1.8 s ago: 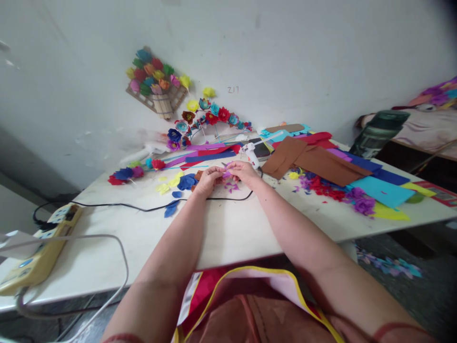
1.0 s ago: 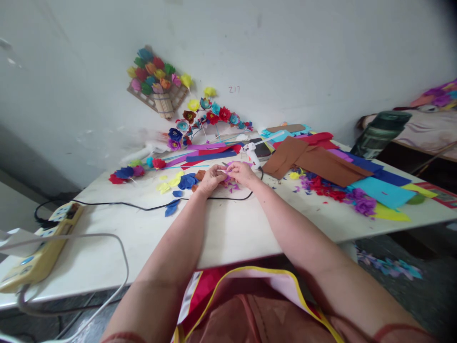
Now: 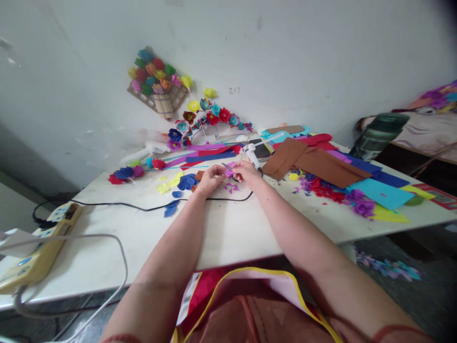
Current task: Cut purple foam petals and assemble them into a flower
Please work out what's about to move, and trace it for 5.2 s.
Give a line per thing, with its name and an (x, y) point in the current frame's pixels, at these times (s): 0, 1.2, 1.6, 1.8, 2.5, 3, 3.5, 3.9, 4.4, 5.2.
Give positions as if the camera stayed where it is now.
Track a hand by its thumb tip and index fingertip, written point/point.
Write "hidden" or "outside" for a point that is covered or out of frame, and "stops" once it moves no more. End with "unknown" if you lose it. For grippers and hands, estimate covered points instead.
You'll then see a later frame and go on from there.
small purple foam piece: (228, 172) (224, 172) (223, 169) (223, 168) (222, 167) (220, 167) (219, 167) (218, 165) (216, 164) (214, 163)
left hand: (226, 177)/(225, 171) (225, 167)/(221, 174) (227, 169)/(221, 175) (226, 169)/(221, 175) (225, 169)/(221, 172) (222, 168)/(220, 172) (222, 168)/(219, 171) (220, 167)/(218, 170) (217, 166)/(215, 168) (215, 165)/(212, 166)
right hand: (232, 171)/(232, 168) (225, 176)/(231, 178) (224, 173)/(229, 176) (225, 173)/(230, 176) (228, 169)/(230, 173) (240, 172)/(239, 168) (238, 176)/(235, 172) (241, 174)/(239, 168) (228, 171)/(231, 167) (224, 170)/(230, 177)

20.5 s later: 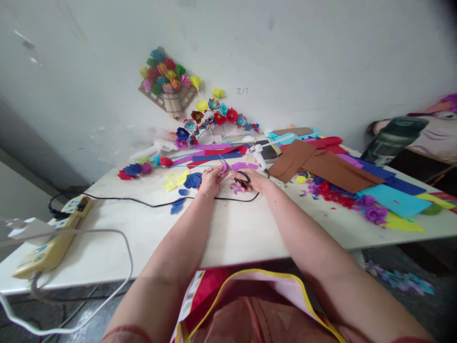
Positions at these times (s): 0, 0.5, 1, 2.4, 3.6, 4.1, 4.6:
black-handled scissors: (237, 175) (236, 175) (236, 175) (240, 170) (240, 168) stops
right hand: (229, 174)/(233, 179) (228, 176)/(236, 180) (227, 176)/(236, 179) (231, 169)/(240, 175) (239, 172)/(241, 168) stops

